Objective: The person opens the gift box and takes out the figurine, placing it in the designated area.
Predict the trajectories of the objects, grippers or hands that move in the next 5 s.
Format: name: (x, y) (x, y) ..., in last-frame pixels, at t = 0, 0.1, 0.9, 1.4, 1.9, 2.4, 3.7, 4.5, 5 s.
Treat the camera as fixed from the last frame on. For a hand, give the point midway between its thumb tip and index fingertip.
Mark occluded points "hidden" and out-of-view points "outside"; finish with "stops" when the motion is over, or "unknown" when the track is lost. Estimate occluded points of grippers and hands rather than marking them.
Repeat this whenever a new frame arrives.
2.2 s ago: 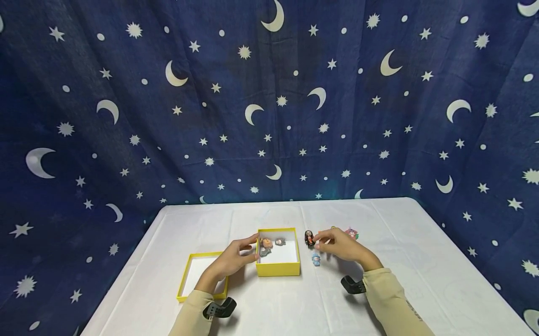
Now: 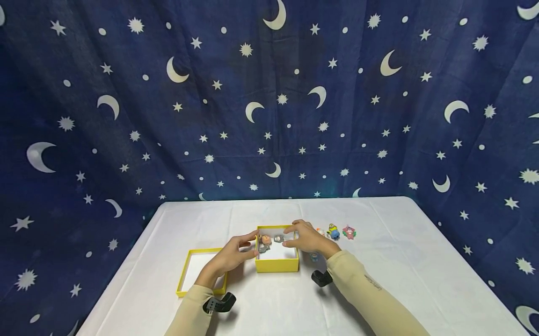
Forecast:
gray and white round figurine: (279, 238) (279, 238) (279, 238) (275, 241) (276, 243) (275, 241) (280, 227) (296, 224) (309, 225)
right hand: (285, 241) (285, 240) (281, 242) (279, 242) (280, 247) (281, 246) (285, 227) (301, 223) (314, 222)

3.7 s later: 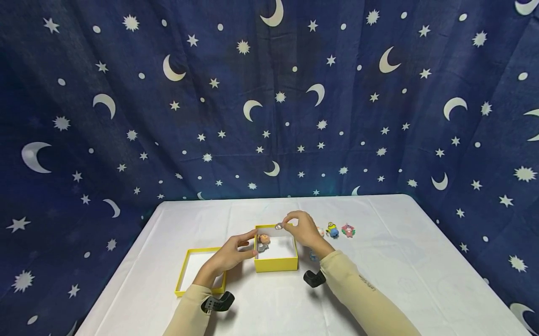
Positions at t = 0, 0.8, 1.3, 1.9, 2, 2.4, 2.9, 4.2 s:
gray and white round figurine: (279, 226) (294, 223) (308, 223) (322, 224) (324, 226) (327, 230) (326, 236) (321, 251)
right hand: (284, 226) (300, 222) (313, 221) (324, 220) (325, 221) (329, 224) (327, 231) (323, 250)

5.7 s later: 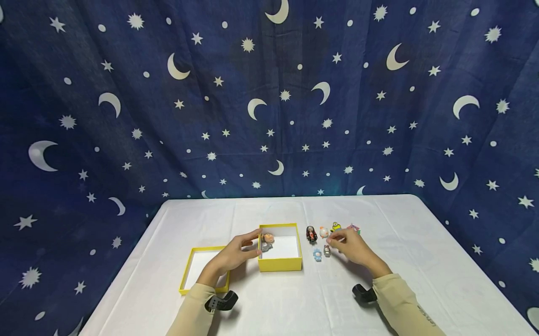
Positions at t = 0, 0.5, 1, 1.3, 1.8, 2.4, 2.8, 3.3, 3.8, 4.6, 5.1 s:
right hand: (330, 242) (324, 237) (311, 231) (303, 228) (289, 227) (280, 233) (277, 236) (274, 240) stops

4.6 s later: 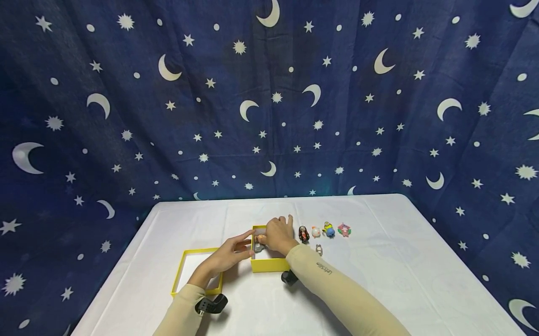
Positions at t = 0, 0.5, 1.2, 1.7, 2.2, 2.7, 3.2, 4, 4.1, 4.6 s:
orange bear figurine: (260, 239) (262, 239) (269, 233) (275, 227) (282, 224) (287, 223) (297, 223) (316, 226) (318, 227) (327, 234)
right hand: (265, 242) (266, 243) (271, 234) (278, 227) (282, 225) (287, 222) (297, 222) (317, 225) (320, 226) (329, 233)

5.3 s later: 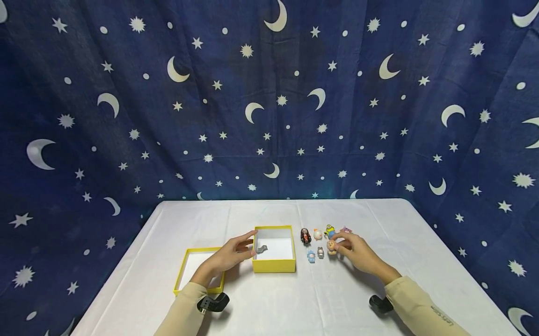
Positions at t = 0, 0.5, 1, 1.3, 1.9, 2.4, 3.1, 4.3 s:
right hand: (334, 245) (334, 249) (332, 252) (332, 252) (334, 252) (334, 249) (337, 240) (318, 231)

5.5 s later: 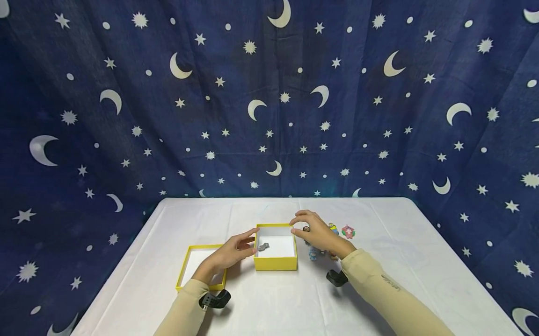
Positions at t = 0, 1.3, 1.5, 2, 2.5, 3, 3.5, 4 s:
slim gray cat figurine: (264, 246) (264, 246) (264, 246) (264, 246) (262, 247) (263, 249) (266, 240) (274, 225)
right hand: (292, 229) (269, 239) (268, 241) (265, 243) (265, 247) (267, 250) (270, 242) (277, 229)

